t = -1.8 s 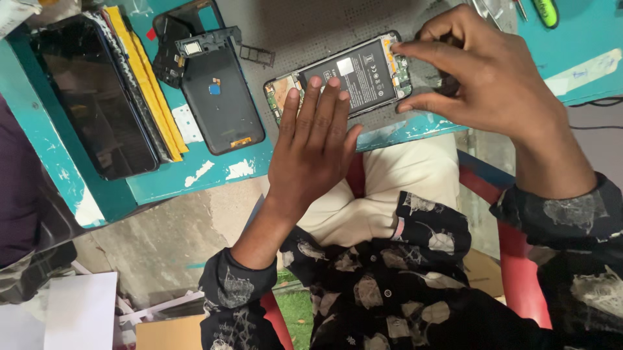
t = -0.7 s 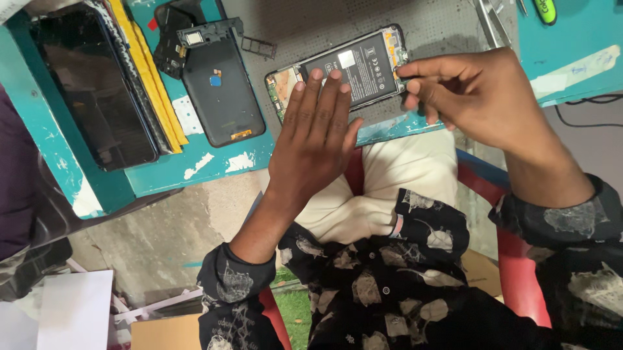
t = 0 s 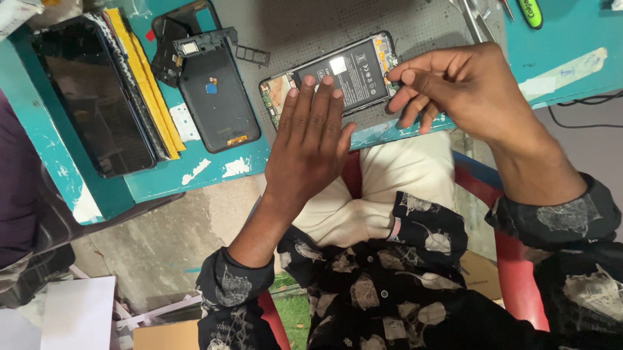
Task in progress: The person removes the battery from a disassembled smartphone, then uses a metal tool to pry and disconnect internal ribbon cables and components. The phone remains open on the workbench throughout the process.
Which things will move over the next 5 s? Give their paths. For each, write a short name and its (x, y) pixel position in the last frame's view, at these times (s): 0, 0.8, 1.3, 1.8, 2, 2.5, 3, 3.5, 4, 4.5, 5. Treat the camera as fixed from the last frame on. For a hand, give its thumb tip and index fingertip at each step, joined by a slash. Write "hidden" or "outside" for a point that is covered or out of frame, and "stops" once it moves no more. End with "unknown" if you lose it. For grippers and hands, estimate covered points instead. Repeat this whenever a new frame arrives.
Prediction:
small green circuit board: (394, 66) (392, 62) (395, 70) (397, 73) (401, 70) (422, 61) outside stops
left hand: (350, 125)/(335, 91) (351, 124)/(336, 88) (352, 125)/(338, 90) (351, 124)/(337, 90) (351, 124)/(337, 90) (351, 124)/(335, 90) (352, 125)/(337, 89) (354, 125)/(338, 89) (344, 124)/(336, 93) (338, 120)/(325, 84) (312, 108)/(271, 75)
right hand: (407, 73)/(392, 78) (400, 77)/(387, 80) (399, 101)/(395, 45) (394, 95)/(391, 51) (407, 82)/(406, 57) (425, 56)/(419, 40) (444, 32)/(435, 26) (454, 51)/(427, 29) (386, 121)/(401, 15) (384, 117)/(427, 12) (385, 112)/(424, 21)

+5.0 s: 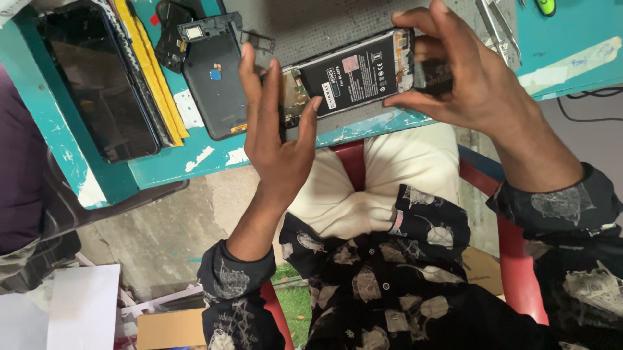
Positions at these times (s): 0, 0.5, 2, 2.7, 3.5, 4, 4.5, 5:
opened smartphone chassis: (343, 78) (346, 81) (320, 64) (296, 80) (301, 91) (299, 99) (296, 97) (295, 93)
black phone battery: (351, 77) (358, 78) (341, 69) (308, 96) (311, 109) (308, 118) (305, 114) (306, 112)
left hand: (315, 98)/(275, 61) (284, 106)/(252, 56) (320, 95)/(330, 80) (279, 73)/(306, 46) (280, 81)/(312, 54) (278, 85)/(313, 66) (270, 84)/(314, 71) (229, 81)/(325, 73)
right hand: (389, 104)/(433, 7) (393, 94)/(473, 7) (363, 124)/(416, 62) outside unknown

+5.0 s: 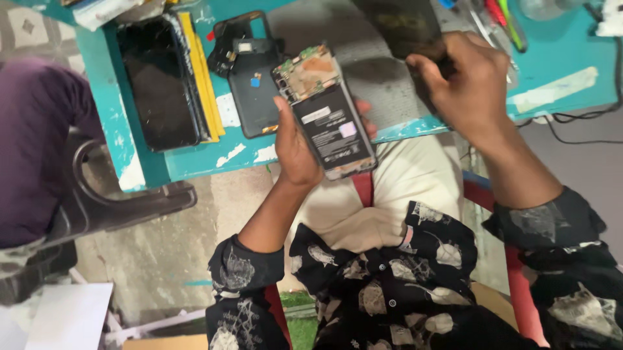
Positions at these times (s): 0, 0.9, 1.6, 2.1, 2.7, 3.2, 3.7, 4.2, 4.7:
black 6D screen protector card: (404, 21) (460, 111) (430, 141) (431, 143) (429, 149) (415, 148) (401, 161) (396, 145) (391, 140)
left hand: (274, 98)/(349, 97) (278, 107)/(346, 94) (283, 110)/(349, 96) (281, 111)/(349, 96) (280, 113)/(349, 95) (284, 115)/(350, 97) (285, 114)/(348, 94) (284, 108)/(349, 94) (285, 104)/(347, 94)
right hand: (416, 50)/(427, 43) (384, 127)/(388, 113) (376, 119)/(375, 105) (375, 118)/(379, 105) (376, 125)/(380, 110) (374, 121)/(379, 109) (374, 124)/(377, 111) (366, 111)/(369, 100) (361, 113)/(361, 98)

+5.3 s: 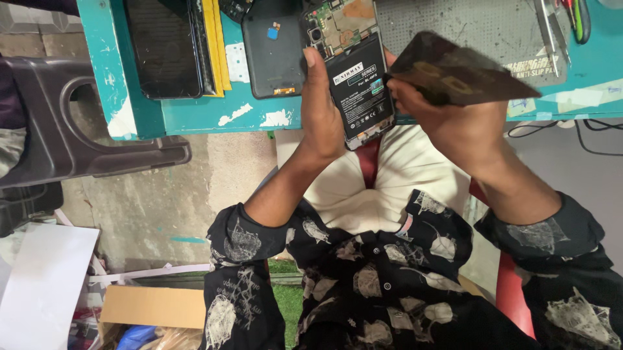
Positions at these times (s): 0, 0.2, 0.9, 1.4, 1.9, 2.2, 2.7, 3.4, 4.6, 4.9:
opened smartphone chassis: (350, 70) (348, 70) (361, 67) (365, 67) (366, 70) (367, 70) (364, 70) (365, 72) (369, 65) (367, 64)
black phone battery: (358, 87) (356, 85) (368, 82) (369, 79) (370, 81) (369, 80) (366, 80) (367, 81) (375, 75) (377, 72)
black 6D screen protector card: (458, 72) (458, 74) (489, 53) (498, 54) (492, 54) (483, 55) (472, 55) (467, 58) (450, 84) (416, 128)
left hand: (303, 52)/(386, 63) (297, 49)/(382, 62) (309, 40)/(391, 53) (313, 30)/(393, 51) (311, 33)/(397, 51) (309, 30)/(397, 57) (310, 26)/(395, 57) (318, 29)/(396, 58) (313, 44)/(395, 46) (319, 51)/(399, 49)
right hand: (397, 86)/(404, 74) (393, 86)/(405, 79) (407, 85)/(420, 77) (415, 85)/(434, 67) (415, 80)/(429, 70) (415, 81)/(424, 73) (411, 84)/(421, 68) (416, 94)/(421, 80) (428, 88)/(435, 72) (420, 98)/(425, 75)

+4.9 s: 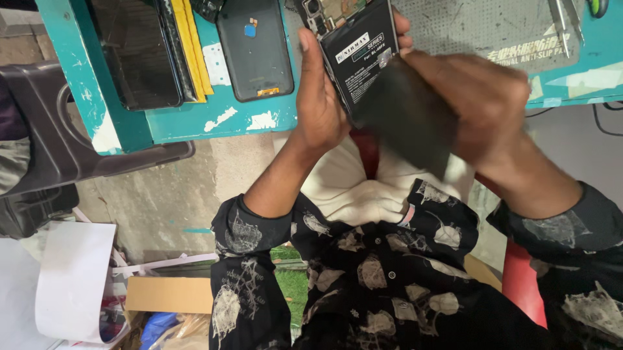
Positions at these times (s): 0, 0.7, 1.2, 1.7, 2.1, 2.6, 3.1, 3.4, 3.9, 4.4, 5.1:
opened smartphone chassis: (350, 47) (346, 51) (348, 54) (353, 48) (349, 48) (361, 38) (359, 43) (358, 47) (354, 58) (358, 60) (376, 62)
black phone battery: (362, 55) (356, 63) (358, 67) (363, 62) (421, 29) outside outside outside outside outside outside
black 6D screen protector card: (407, 115) (493, 19) (487, 24) (487, 23) (508, 16) hidden hidden hidden hidden hidden hidden
left hand: (296, 37)/(385, 28) (281, 24)/(390, 45) (283, 21)/(392, 45) (287, 27)/(381, 25) (287, 30)/(365, 18) (293, 19)/outside (288, 18)/outside (279, 20)/outside (276, 30)/(381, 3) (283, 30)/(382, 10) (308, 19)/(412, 23)
right hand: (411, 81)/(413, 55) (410, 57)/(420, 54) (410, 64)/(418, 62) (405, 73)/(410, 40) (455, 24)/(469, 0) outside (476, 7)/outside (477, 9)/outside (475, 13)/(488, 6) (473, 14)/(485, 4) outside

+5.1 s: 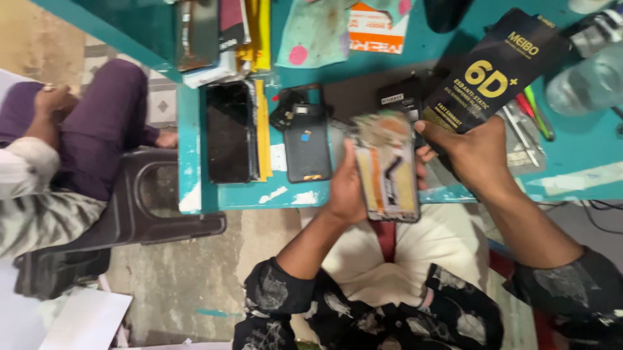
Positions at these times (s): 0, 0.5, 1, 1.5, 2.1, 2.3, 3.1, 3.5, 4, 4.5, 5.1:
opened smartphone chassis: (386, 166) (423, 184) (423, 184) (392, 155) (390, 154) (389, 153) (398, 154) (403, 156) (407, 155) (404, 156) (393, 153)
black phone battery: (401, 107) (351, 90) (361, 90) (361, 90) (361, 90) (361, 90) (361, 90) (361, 90) (361, 90) (361, 90) hidden
black 6D screen protector card: (492, 78) (399, 57) (460, 35) (512, 83) (515, 100) (501, 118) stops
left hand: (342, 138)/(407, 145) (389, 155)/(442, 183) (388, 151)/(446, 170) (351, 139)/(404, 130) (351, 141)/(398, 127) (350, 143)/(397, 131) (389, 165)/(397, 148) (396, 170)/(402, 150) (399, 173)/(403, 151) (397, 170)/(401, 149) (398, 186)/(386, 140)
right hand: (426, 126)/(429, 122) (376, 96)/(382, 92) (417, 90)/(410, 90) (505, 137)/(529, 122) (531, 137)/(539, 125) (545, 141)/(548, 135) (423, 171)/(428, 131) (421, 168)/(436, 134) (420, 165)/(436, 132) (419, 168)/(436, 135) (421, 184)/(424, 152)

